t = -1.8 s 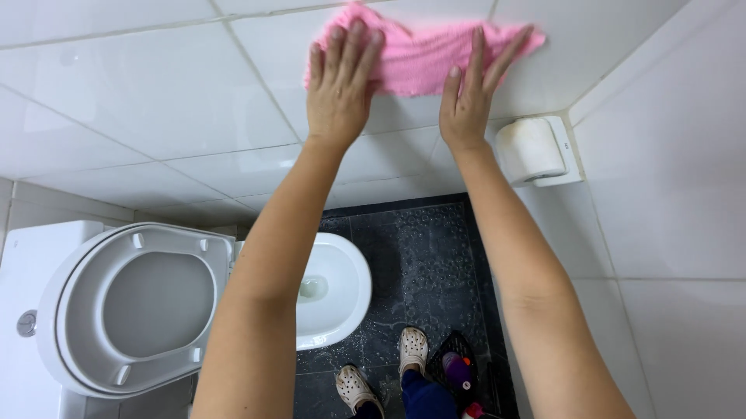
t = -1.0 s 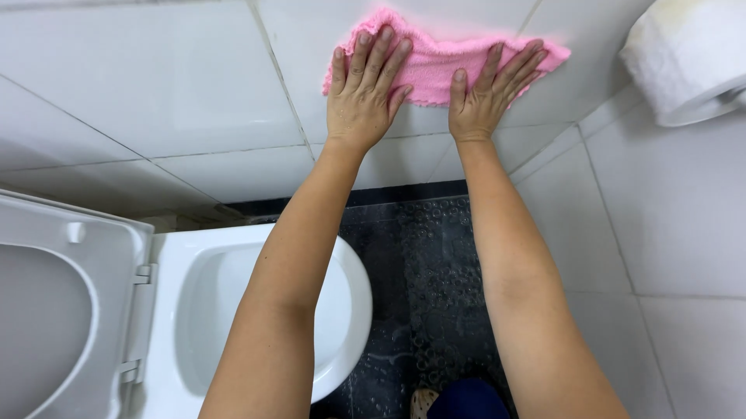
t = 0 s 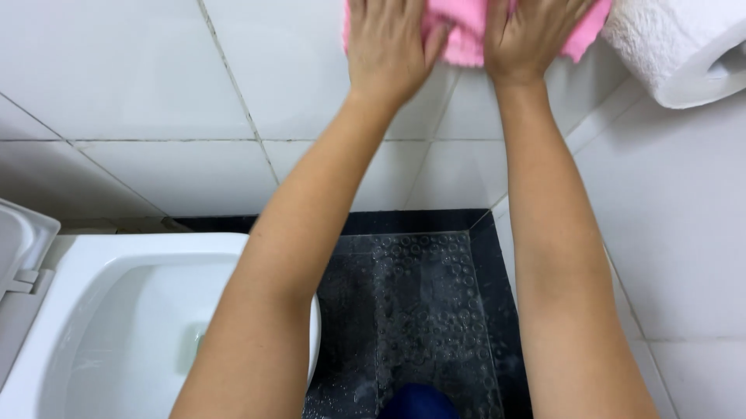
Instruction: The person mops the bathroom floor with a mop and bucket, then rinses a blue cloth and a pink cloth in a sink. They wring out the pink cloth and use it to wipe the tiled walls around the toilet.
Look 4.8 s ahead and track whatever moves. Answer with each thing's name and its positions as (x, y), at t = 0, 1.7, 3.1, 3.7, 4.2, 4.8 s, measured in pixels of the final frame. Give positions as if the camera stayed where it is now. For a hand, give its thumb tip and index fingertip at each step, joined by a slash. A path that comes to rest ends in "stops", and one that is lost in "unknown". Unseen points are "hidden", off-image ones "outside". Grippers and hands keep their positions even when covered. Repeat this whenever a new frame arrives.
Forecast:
pink cloth: (464, 23) (213, 63) (30, 90) (287, 149) (401, 169) (412, 163)
right hand: outside (214, 82)/(204, 41) (33, 124)/outside (325, 180)/(326, 138) (413, 190)/(436, 164) (414, 177)/(453, 162)

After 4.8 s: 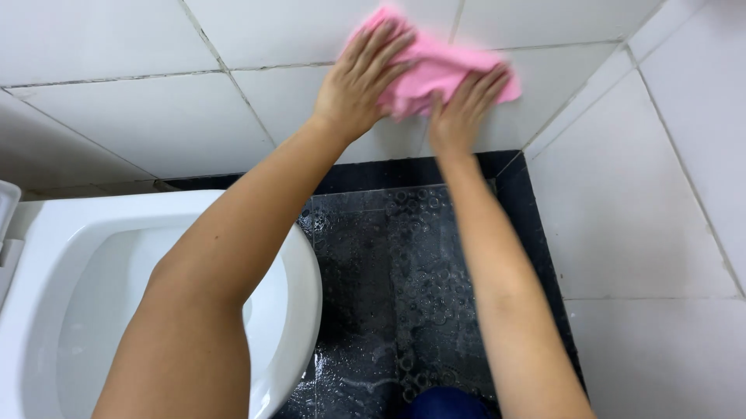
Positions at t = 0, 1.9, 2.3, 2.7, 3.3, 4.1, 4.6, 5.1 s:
pink cloth: (431, 70) (82, 67) (154, 36) outside outside hidden hidden hidden
left hand: (405, 113)/(420, 51) (61, 66)/(32, 59) (202, 77)/(186, 77) outside outside unknown
right hand: (434, 92)/(482, 66) (108, 76)/(76, 44) (129, 40)/(93, 1) outside outside unknown

